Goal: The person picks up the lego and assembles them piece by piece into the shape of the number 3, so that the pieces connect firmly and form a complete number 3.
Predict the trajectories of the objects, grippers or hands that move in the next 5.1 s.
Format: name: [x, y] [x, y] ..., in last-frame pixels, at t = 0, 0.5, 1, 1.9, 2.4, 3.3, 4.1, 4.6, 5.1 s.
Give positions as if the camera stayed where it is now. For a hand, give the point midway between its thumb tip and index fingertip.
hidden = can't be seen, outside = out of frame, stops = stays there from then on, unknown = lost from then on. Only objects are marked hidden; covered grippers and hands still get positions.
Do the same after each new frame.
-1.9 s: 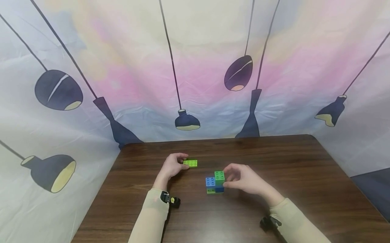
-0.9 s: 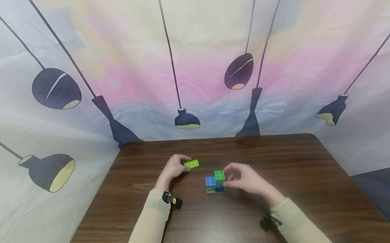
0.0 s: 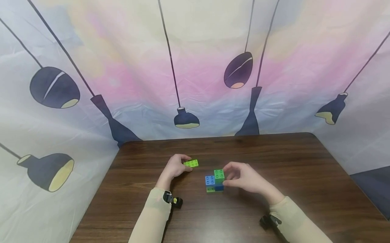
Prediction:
flat lime green lego plate: [191, 163] [192, 163] [191, 163] [196, 158] [204, 160] [211, 169] [213, 171] stops
left hand: [187, 165] [187, 165] [187, 165] [192, 159] [201, 162] [210, 170] [211, 173] stops

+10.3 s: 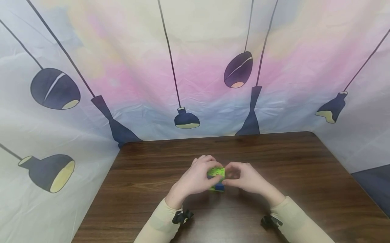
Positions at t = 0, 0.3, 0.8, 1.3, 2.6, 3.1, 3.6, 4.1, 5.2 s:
flat lime green lego plate: [216, 172] [216, 172] [216, 172] [216, 172] [216, 174] [217, 174] [214, 173] [214, 173] [215, 162]
left hand: [218, 174] [219, 174] [219, 175] [219, 175] [215, 176] [216, 176] [214, 175] [202, 179] [203, 177]

